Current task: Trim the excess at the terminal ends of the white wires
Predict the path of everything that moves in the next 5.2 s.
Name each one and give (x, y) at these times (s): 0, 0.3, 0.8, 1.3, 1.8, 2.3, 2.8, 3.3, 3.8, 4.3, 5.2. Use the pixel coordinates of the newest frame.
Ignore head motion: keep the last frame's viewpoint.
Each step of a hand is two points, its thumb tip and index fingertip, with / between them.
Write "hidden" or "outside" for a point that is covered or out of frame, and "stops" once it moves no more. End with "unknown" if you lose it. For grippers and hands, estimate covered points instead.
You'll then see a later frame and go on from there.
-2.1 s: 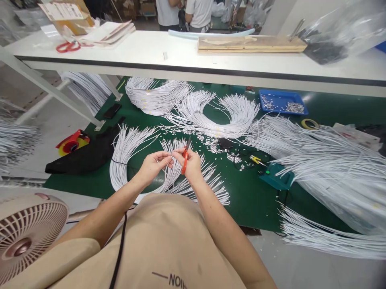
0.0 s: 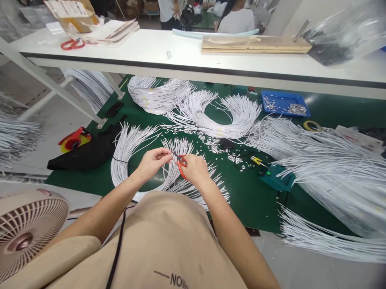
red-handled scissors: (181, 163) (181, 163) (179, 164) (188, 158) (189, 158) (187, 159) (175, 162) (184, 163) (187, 158) (182, 163) (181, 164)
single white wire: (169, 160) (169, 160) (170, 161) (172, 157) (173, 159) (172, 159) (169, 161) (172, 167) (173, 161) (170, 161) (170, 159)
left hand: (173, 156)/(173, 155) (173, 156)/(173, 155) (173, 157)/(173, 157) (175, 159)/(174, 156) (176, 159)/(176, 151) (175, 157)/(175, 148) (176, 169)/(177, 149) (178, 176)/(179, 155) (177, 162)/(174, 158) (174, 159)/(171, 155) (173, 158)/(172, 158)
right hand: (178, 162)/(183, 165) (178, 162)/(183, 165) (177, 162)/(181, 166) (177, 152)/(175, 152) (178, 154)/(176, 154) (177, 152)/(174, 153) (170, 159)/(170, 162) (172, 163)/(171, 166) (177, 155)/(174, 155) (180, 162)/(183, 165) (180, 162)/(183, 165)

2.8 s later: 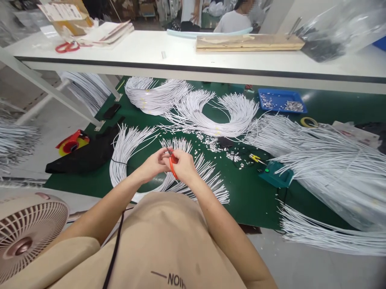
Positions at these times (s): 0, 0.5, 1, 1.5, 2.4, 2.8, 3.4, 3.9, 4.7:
red-handled scissors: (173, 161) (181, 162) (184, 157) (180, 163) (179, 163) (186, 158) (186, 158) (186, 158) (182, 160)
left hand: (174, 168)/(174, 148) (176, 175)/(177, 154) (174, 161)/(171, 157) (172, 158)/(169, 154) (170, 157)/(170, 157) (171, 157)/(170, 156) (170, 157)/(173, 158) (171, 156)/(174, 152) (169, 155)/(173, 148)
right hand: (167, 159)/(167, 161) (169, 162)/(168, 165) (174, 154)/(172, 154) (178, 161)/(180, 164) (178, 161)/(181, 164) (175, 154)/(174, 154) (176, 154)/(175, 156) (179, 150)/(176, 154) (182, 158)/(184, 162)

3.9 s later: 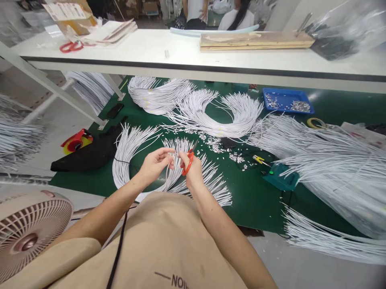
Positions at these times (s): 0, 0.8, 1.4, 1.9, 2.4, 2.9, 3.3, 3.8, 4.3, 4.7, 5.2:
red-handled scissors: (189, 160) (185, 161) (191, 158) (210, 179) (228, 230) (228, 228) (228, 228) (229, 228) (231, 218) (187, 184) (190, 169)
small bunch of white wires: (217, 197) (217, 197) (217, 197) (217, 197) (213, 198) (208, 203) (206, 204) (204, 210) (193, 180) (174, 163) (176, 164)
single white wire: (169, 161) (167, 164) (176, 161) (179, 149) hidden hidden hidden hidden hidden hidden hidden
left hand: (174, 158)/(177, 153) (172, 157)/(175, 150) (178, 157)/(180, 145) (183, 145)/(180, 141) (201, 207)/(207, 205) (193, 215)/(207, 206) (193, 214)/(205, 205) (192, 214)/(202, 211) (187, 197)/(188, 196) (172, 170)/(168, 171) (178, 161)/(177, 164)
right hand: (181, 152)/(179, 156) (185, 159)/(187, 163) (180, 151)/(178, 155) (208, 171)/(204, 172) (226, 219)/(222, 222) (228, 217)/(223, 221) (227, 217)/(223, 221) (227, 217)/(223, 221) (229, 208)/(225, 210) (187, 184)/(187, 185) (184, 162)/(181, 162)

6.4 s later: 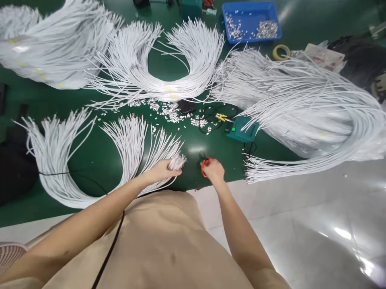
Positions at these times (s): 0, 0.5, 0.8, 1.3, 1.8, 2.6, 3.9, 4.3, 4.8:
red-handled scissors: (205, 165) (217, 157) (214, 151) stops
teal machine with yellow clip: (243, 128) (243, 128) (243, 128) (239, 126) (237, 126) (217, 137) (197, 135) stops
small bunch of white wires: (163, 172) (173, 170) stops
single white wire: hidden (170, 152) (170, 140) (171, 138) (160, 131) (183, 149) (161, 135) stops
left hand: (180, 174)/(181, 169) (174, 153)/(174, 151) (172, 137)/(172, 141) (171, 136)/(171, 137) (161, 132)/(163, 126) (184, 152)/(188, 148) (163, 133)/(163, 128) (163, 133)/(164, 128) (164, 134)/(166, 129)
right hand: (202, 163)/(206, 165) (216, 160)/(220, 157) (198, 151)/(197, 154) (226, 131)/(236, 112) (227, 132)/(232, 114) (210, 144)/(206, 123) (174, 132)/(174, 128) (174, 132)/(175, 130) (173, 130)/(175, 127)

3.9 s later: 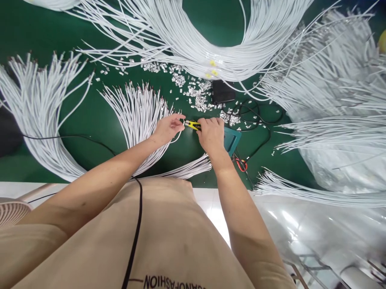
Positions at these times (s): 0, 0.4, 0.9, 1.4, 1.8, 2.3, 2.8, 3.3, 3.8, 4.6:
red-handled scissors: (240, 163) (240, 163) (240, 163) (240, 163) (240, 163) (240, 163) (240, 163) (240, 163) (238, 167) (233, 176)
teal machine with yellow clip: (224, 139) (224, 138) (225, 139) (222, 139) (222, 138) (220, 139) (242, 144) (268, 144) (275, 146) (275, 146)
single white wire: (180, 128) (180, 128) (180, 129) (180, 129) (178, 126) (174, 123) (175, 126) (169, 122) (160, 109) hidden
left hand: (184, 128)/(185, 118) (183, 126)/(185, 117) (184, 127)/(188, 120) (184, 127)/(187, 120) (180, 125)/(184, 117) (178, 126)/(178, 112) (177, 133)/(179, 123) (172, 123)/(168, 117) (162, 102)/(162, 104) (184, 191)/(187, 167)
right hand: (199, 129)/(199, 123) (198, 129)/(198, 125) (198, 128)/(201, 121) (206, 133)/(220, 117) (207, 133)/(219, 118) (211, 150)/(219, 127) (237, 156)/(254, 134) (261, 153)/(284, 136) (231, 172)/(236, 167) (232, 179)/(234, 172)

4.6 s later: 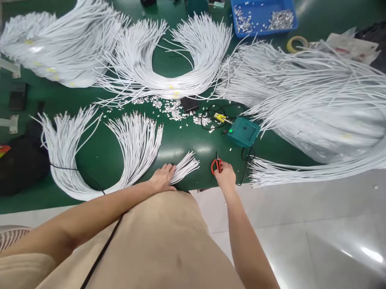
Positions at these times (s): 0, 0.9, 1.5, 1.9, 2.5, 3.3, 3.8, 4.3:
red-handled scissors: (217, 165) (198, 176) outside (37, 212) (161, 140) (129, 118) (113, 98) hidden
small bunch of white wires: (175, 174) (144, 166) (46, 180) (73, 174) (167, 167) stops
single white wire: hidden hidden hidden hidden hidden (125, 117) (113, 107) (114, 108)
left hand: (175, 189)/(175, 166) (140, 179)/(144, 177) outside (18, 178)/(35, 176) (141, 141)/(143, 137) (125, 113)/(127, 117) (112, 112)/(115, 104) (113, 113)/(116, 104)
right hand: (218, 170)/(219, 163) (203, 169)/(198, 173) (26, 199)/(45, 200) (65, 184)/(81, 197) (158, 135)/(163, 143) (132, 120)/(137, 127) (111, 101)/(115, 105) unknown

